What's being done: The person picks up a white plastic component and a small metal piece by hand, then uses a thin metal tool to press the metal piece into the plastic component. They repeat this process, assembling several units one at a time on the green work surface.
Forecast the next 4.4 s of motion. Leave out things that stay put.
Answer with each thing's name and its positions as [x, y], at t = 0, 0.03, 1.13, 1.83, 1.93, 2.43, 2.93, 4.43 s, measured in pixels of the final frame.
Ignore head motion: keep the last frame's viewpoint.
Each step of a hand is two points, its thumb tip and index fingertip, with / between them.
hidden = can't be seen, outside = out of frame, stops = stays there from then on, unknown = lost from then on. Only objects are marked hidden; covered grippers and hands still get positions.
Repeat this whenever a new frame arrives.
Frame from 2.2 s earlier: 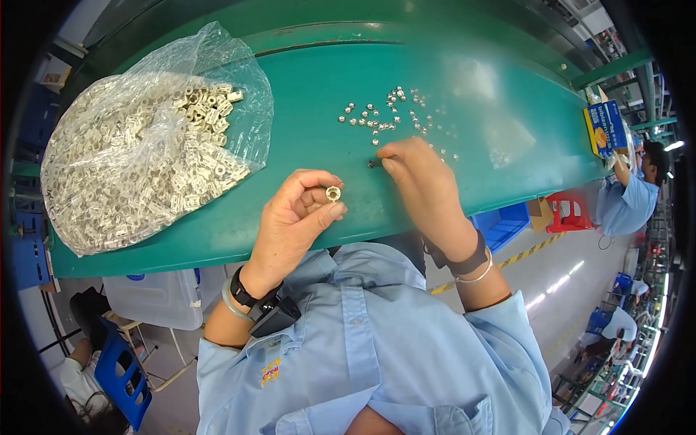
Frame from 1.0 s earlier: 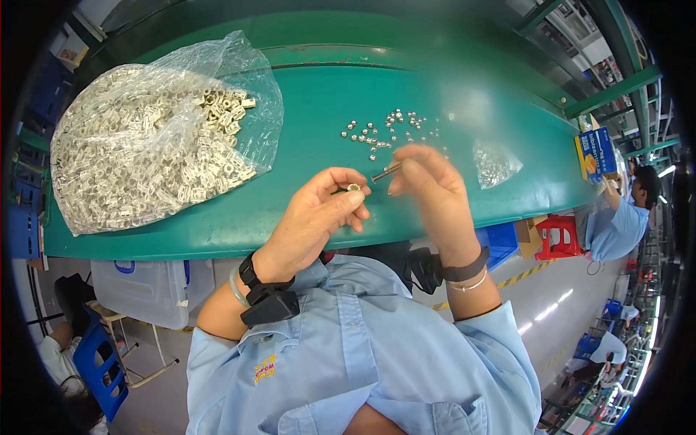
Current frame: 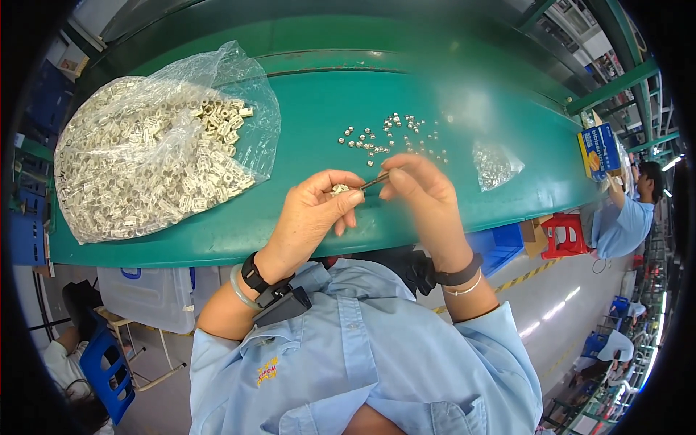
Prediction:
white plastic component: [339, 189] [339, 189] [305, 187] [336, 164] [340, 161] [313, 148] hidden hidden
thin metal tool: [375, 181] [375, 180] [369, 183] [396, 180] stops
left hand: [356, 194]/[359, 185] [356, 194]/[360, 185] [323, 189]/[328, 181] [357, 173]/[360, 163] [356, 168]/[359, 159] [332, 154]/[334, 148] [346, 152]/[350, 143] [330, 172]/[336, 163]
right hand: [394, 174]/[385, 164] [394, 174]/[384, 164] [383, 179]/[379, 170] [411, 183]/[407, 173] [411, 182]/[407, 174] stops

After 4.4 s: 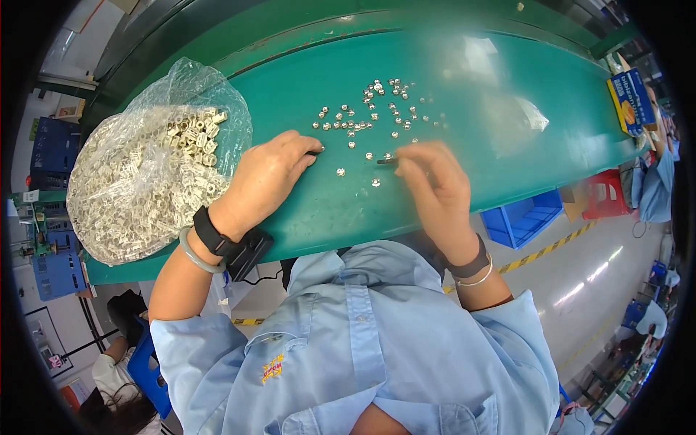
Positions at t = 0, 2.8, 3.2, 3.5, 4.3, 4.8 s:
thin metal tool: [387, 161] [395, 156] [396, 156] [395, 155] [400, 154] [370, 151]
small silver metal piece: [369, 156] [373, 165] [374, 152] [373, 151] [358, 141] [355, 146]
left hand: [312, 161]/[316, 150] [366, 167]/[370, 156] [356, 152]/[356, 145] [366, 157]/[367, 147] [351, 132]/[354, 136] [342, 136]/[355, 141]
right hand: [404, 165]/[400, 152] [408, 158]/[409, 148] [410, 160]/[410, 147] [408, 158]/[411, 147] [413, 153]/[414, 143] [366, 160]/[369, 150]

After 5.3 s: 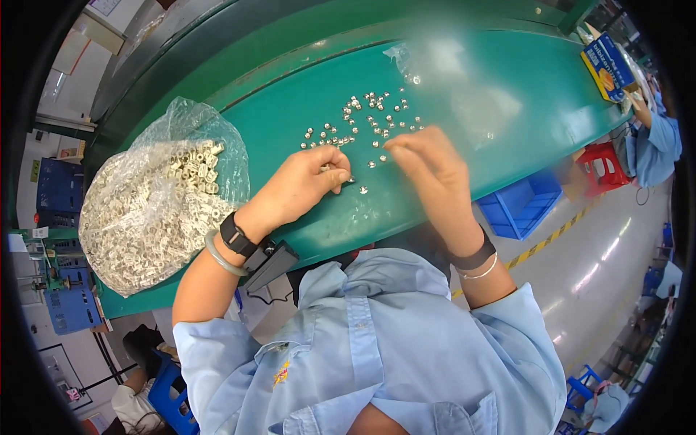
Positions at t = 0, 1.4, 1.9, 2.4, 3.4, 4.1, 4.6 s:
white plastic component: [325, 169] hidden hidden hidden hidden [294, 187] [333, 211]
thin metal tool: [386, 148] hidden [389, 168] [388, 170] [391, 170] [380, 181] [394, 146]
small silver metal piece: [351, 181] [361, 216] hidden hidden hidden [355, 194] [355, 194]
left hand: [344, 172]/[343, 173] [345, 246]/[360, 217] [336, 264]/[345, 243] [341, 262]/[342, 238] [347, 255]/[342, 247] [315, 189]/[320, 185] [332, 209]/[351, 190]

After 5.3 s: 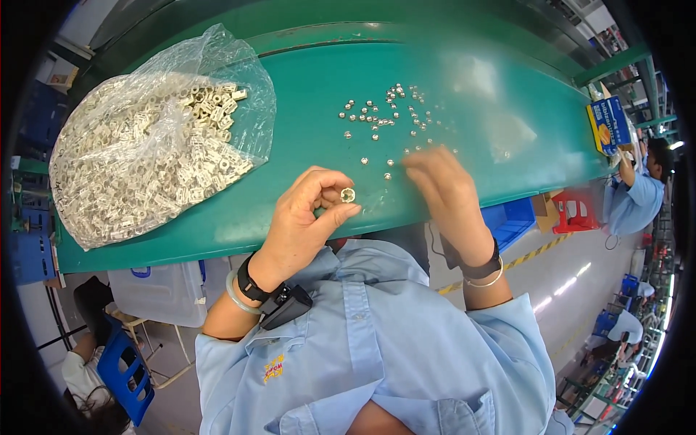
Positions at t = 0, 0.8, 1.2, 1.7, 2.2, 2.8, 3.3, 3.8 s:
thin metal tool: [405, 163] [393, 175] [391, 175] [391, 174] [370, 188] [361, 191] [358, 191] hidden
small silver metal piece: [387, 175] [387, 175] [387, 177] [387, 176] [359, 192] [355, 193] stops
right hand: [416, 173]/[411, 161] [404, 175]/[405, 164] [401, 175]/[400, 165] [401, 174]/[402, 165] [386, 186]/[389, 171] [370, 193]/[372, 179] [368, 193]/[367, 182] unknown

